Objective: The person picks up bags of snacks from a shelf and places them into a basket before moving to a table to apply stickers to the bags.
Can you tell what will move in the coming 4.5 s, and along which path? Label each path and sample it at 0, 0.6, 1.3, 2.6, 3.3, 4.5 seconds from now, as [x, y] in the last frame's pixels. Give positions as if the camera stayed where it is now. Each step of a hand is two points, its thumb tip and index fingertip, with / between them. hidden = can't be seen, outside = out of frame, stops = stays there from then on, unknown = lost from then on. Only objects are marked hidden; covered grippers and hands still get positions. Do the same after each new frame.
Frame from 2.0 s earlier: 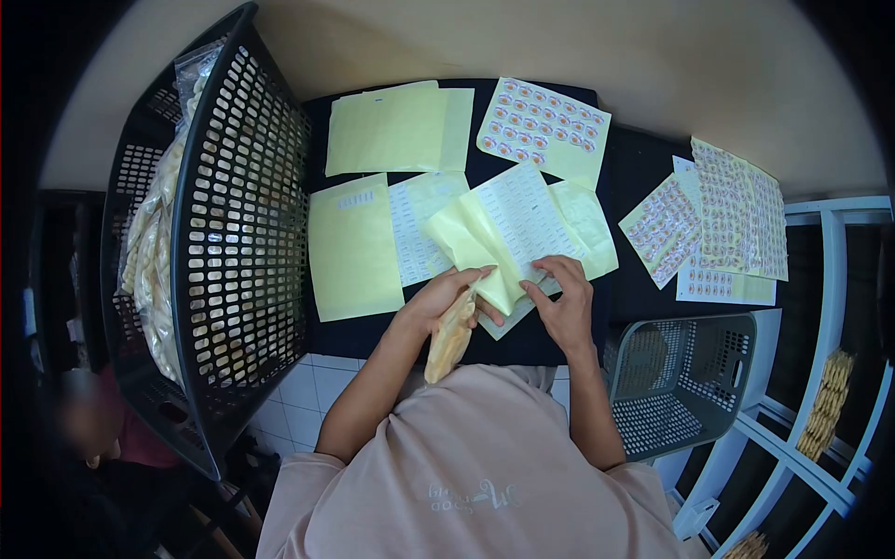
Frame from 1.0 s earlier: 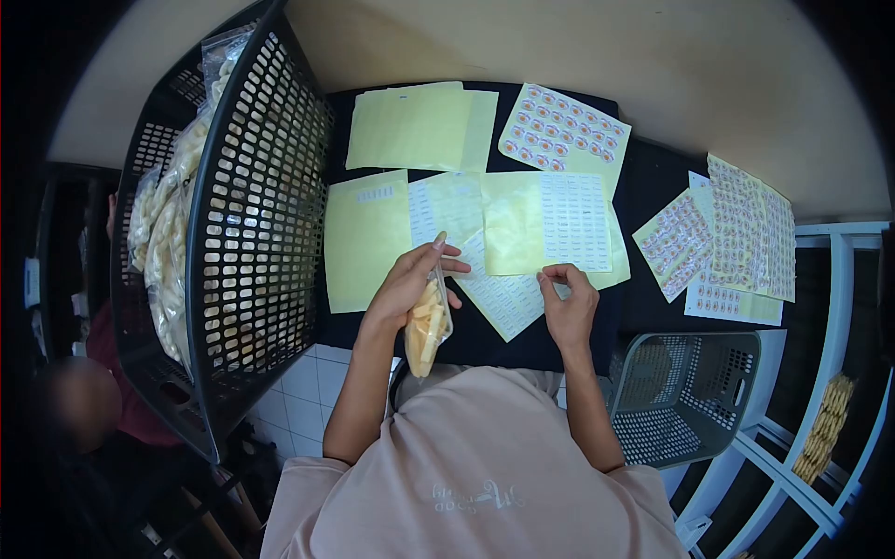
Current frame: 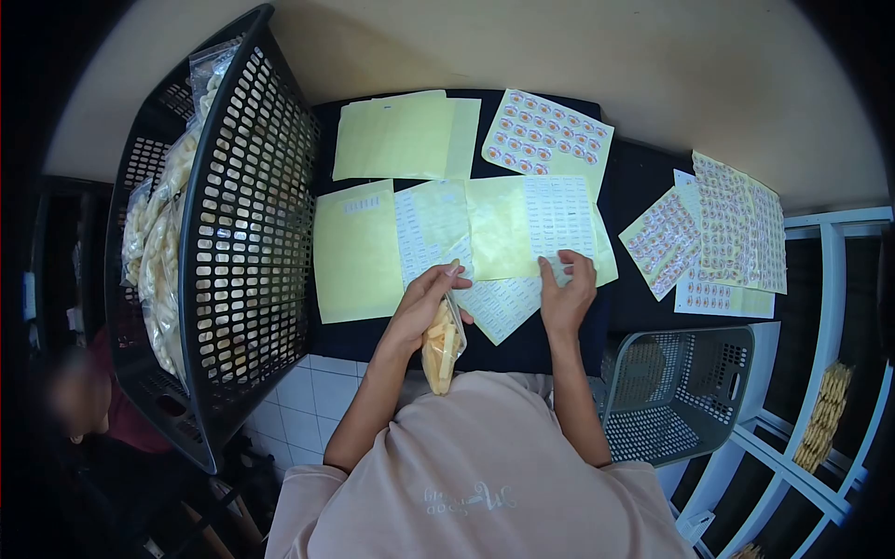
clear bag of yellow snack sticks: [442, 344] [452, 360] [485, 338] [467, 288] [455, 289] [455, 304]
yellow sheet of small white labels: [531, 226] [532, 221] [516, 208] [514, 228] stops
small white label: hidden hidden hidden [475, 282] [452, 266] [451, 285]
left hand: [451, 266]/[462, 276] [498, 280]/[517, 303] [506, 254]/[505, 252] [436, 255]/[459, 253] [434, 253]/[467, 250] [430, 268]/[467, 266]
right hand: [543, 264]/[562, 256] [580, 248]/[590, 248] [533, 270]/[544, 258] [483, 286]/[489, 279] [456, 268]/[467, 265] [465, 281]/[476, 281]

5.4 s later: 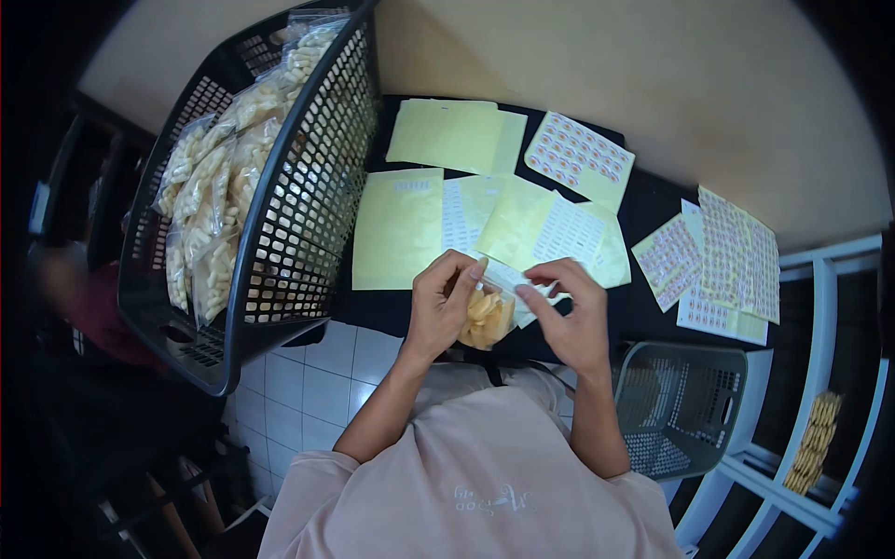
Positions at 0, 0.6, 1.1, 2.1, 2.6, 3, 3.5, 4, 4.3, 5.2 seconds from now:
clear bag of yellow snack sticks: [487, 310] [451, 435] [538, 455] [497, 354] [439, 285] [440, 257] [439, 229] [429, 226] [433, 214] [471, 236]
round logo sticker: hidden hidden hidden hidden hidden [579, 180] [437, 242] [440, 238] [438, 236] [472, 247]
small white label: [488, 289] [458, 408] [462, 379] [468, 322] [411, 247] [411, 219] [415, 190] [411, 193] [401, 193] [452, 194]
left hand: [478, 266]/[482, 276] [459, 383]/[454, 394] [547, 409]/[536, 424] [479, 323]/[490, 325] [427, 260]/[429, 242] [430, 233]/[432, 217] [422, 202]/[432, 186] [435, 214]/[430, 194] [435, 216]/[421, 189] [472, 223]/[467, 203]
right hand: [524, 292]/[532, 281] [471, 423]/[478, 422] [578, 470]/[579, 467] [622, 283]/[626, 292] [574, 182]/[580, 177] [578, 184]/[580, 184] [451, 237]/[454, 227] [451, 231]/[452, 220] [444, 225]/[465, 196] [480, 238]/[486, 231]

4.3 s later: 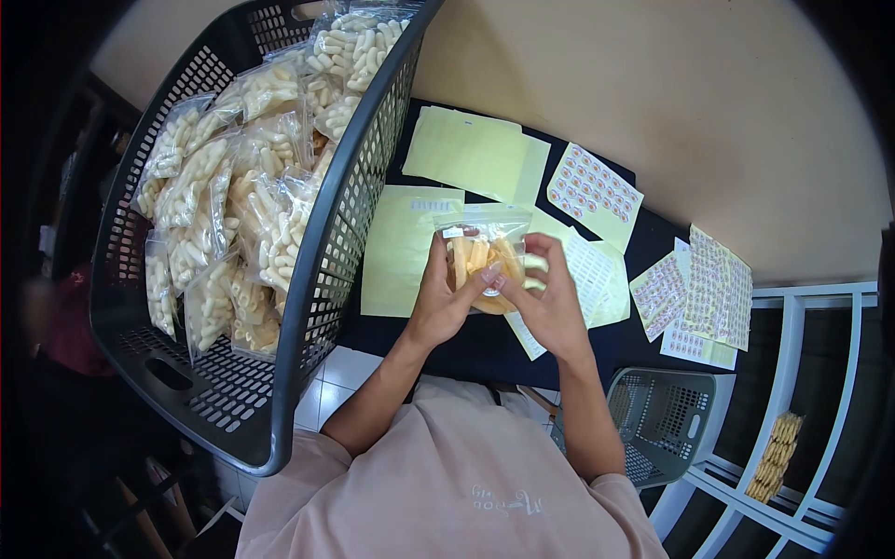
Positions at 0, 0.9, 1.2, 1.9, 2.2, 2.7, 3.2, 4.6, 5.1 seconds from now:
clear bag of yellow snack sticks: [487, 263] [520, 286] [548, 305] [632, 433] [642, 453] [604, 389] [598, 387] [592, 382] [616, 397]
round logo sticker: [491, 286] [520, 297] [542, 313] hidden hidden hidden hidden hidden hidden
small white label: [453, 233] [502, 239] [531, 256] [635, 419] hidden hidden hidden hidden hidden
left hand: [492, 267]/[474, 231] [524, 275]/[516, 249] [545, 286]/[545, 271] [635, 436]/[635, 419] [642, 467]/[652, 441] [604, 435]/[605, 415] [596, 434]/[594, 417] [588, 434]/[587, 420] [605, 502]/[597, 488]
right hand: [500, 277]/[520, 246] [529, 291]/[531, 280] [556, 312]/[555, 307] [640, 448]/[651, 430] [655, 458]/[654, 452] [613, 390]/[611, 386] [611, 383]/[610, 376] [595, 385]/[597, 370] [634, 388]/[634, 384]

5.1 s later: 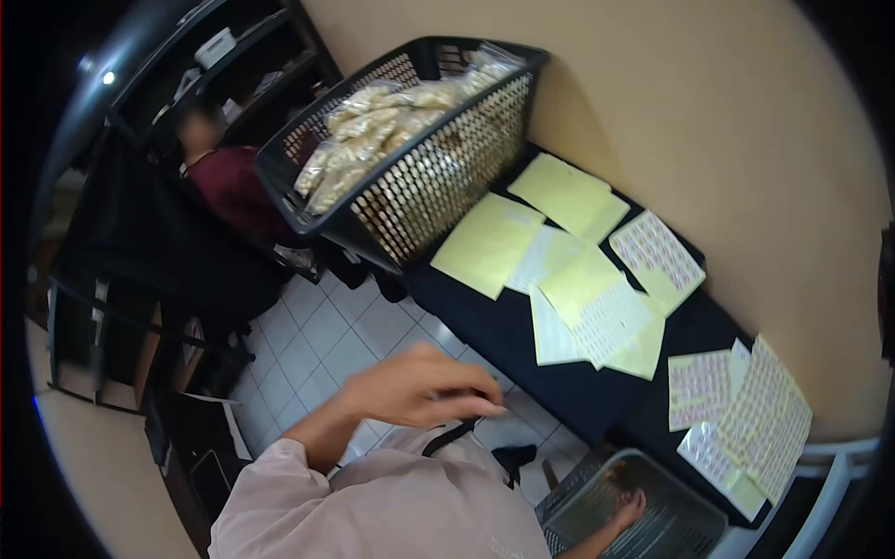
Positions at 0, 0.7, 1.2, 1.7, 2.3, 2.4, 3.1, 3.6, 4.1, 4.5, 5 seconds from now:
clear bag of white puffed snacks: hidden [370, 154] [415, 155] [432, 146] [431, 147] [428, 143] [416, 138] stops
clear bag of pale orange snacks: hidden hidden hidden hidden [402, 196] [398, 186] [431, 137] [442, 91] hidden hidden hidden
left hand: [483, 405]/[488, 394] [362, 143]/[359, 142] [374, 188]/[401, 192] [385, 201]/[411, 193] [396, 181]/[405, 183] [394, 172]/[397, 170] [389, 173]/[383, 175] [413, 138]/[416, 136] [395, 176]/[406, 167] [379, 224]/[426, 189] [403, 204]/[422, 189]
right hand: [639, 490]/[641, 488] [672, 421]/[650, 431] [656, 364]/[655, 366] [641, 369]/[641, 371] [634, 372]/[630, 377] [630, 370]/[626, 377] [603, 319]/[601, 327] [599, 335]/[597, 342] [597, 352]/[593, 358] [586, 358]/[583, 366] [580, 348]/[578, 354]

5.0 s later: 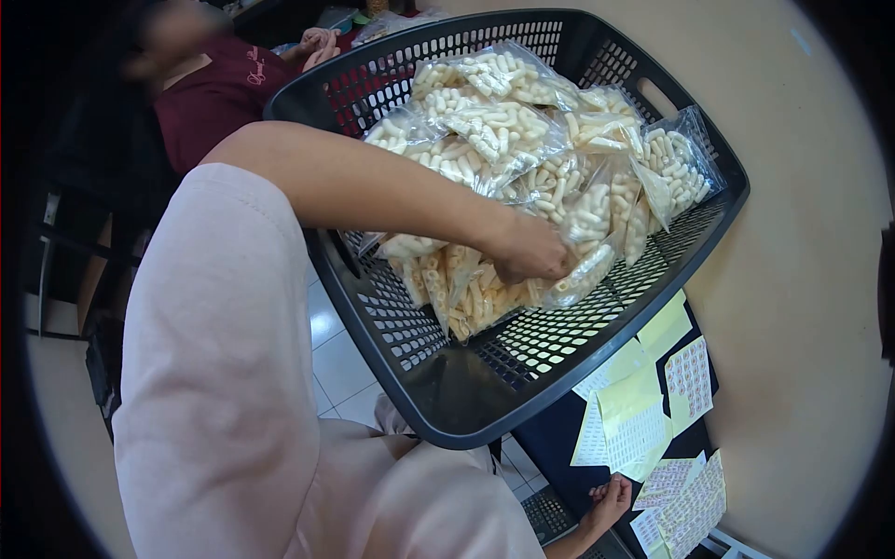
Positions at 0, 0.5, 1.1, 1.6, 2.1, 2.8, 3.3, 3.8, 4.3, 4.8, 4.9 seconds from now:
clear bag of yellow snack sticks: [501, 291] [556, 207] [379, 17] [341, 23] [414, 35] [436, 42] [420, 43] outside [811, 281] hidden hidden
bunch of bags of yellow snack sticks: hidden [468, 285] [458, 297] [480, 321] [519, 326] [515, 310] [508, 294] [555, 102] [743, 325] [671, 317] [671, 317]
left hand: [510, 277]/[542, 265] [564, 196]/[564, 185] [489, 6]/[518, 11] [473, 18]/[505, 25] [505, 44]/[522, 53] [517, 62]/[527, 70] [498, 61]/[510, 70] outside [768, 255]/[772, 246] [723, 314]/[731, 310] [723, 267]/[740, 259]
right hand: [620, 476]/[615, 479] [718, 450]/[728, 424] [489, 305]/[459, 275] [509, 343]/[476, 323] [509, 331]/[476, 315] [488, 316]/[444, 289] [495, 317]/[434, 279] [651, 258]/[630, 79] [748, 306]/[748, 305] [724, 329]/[734, 317] [751, 322]/[759, 308]

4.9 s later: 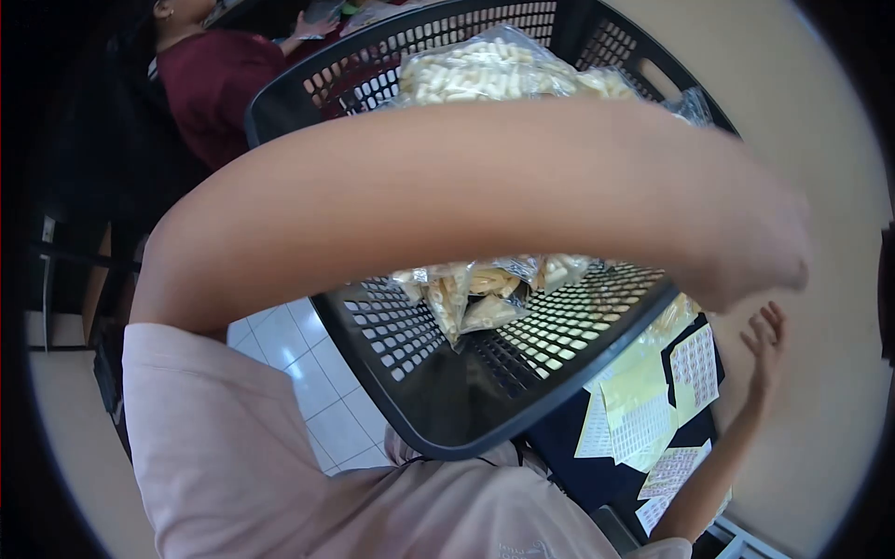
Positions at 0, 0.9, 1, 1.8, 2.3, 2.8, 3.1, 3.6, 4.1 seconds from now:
clear bag of yellow snack sticks: hidden hidden hidden hidden hidden hidden [463, 229] hidden [731, 307]
left hand: [732, 280]/[751, 270] [554, 72]/[583, 69] [546, 76]/[572, 72] [489, 101]/[521, 96] [507, 89]/[532, 84] [512, 85]/[533, 85] [524, 90]/[539, 82] [528, 278]/[520, 265] [542, 306]/[564, 293]
right hand: [758, 318]/[766, 302] [511, 269]/[518, 254] [523, 269]/[530, 244] [527, 266]/[529, 247] [492, 306]/[479, 289] [501, 281]/[483, 267] [543, 263]/[516, 251] [779, 327]/[796, 246] [685, 326]/[708, 292]

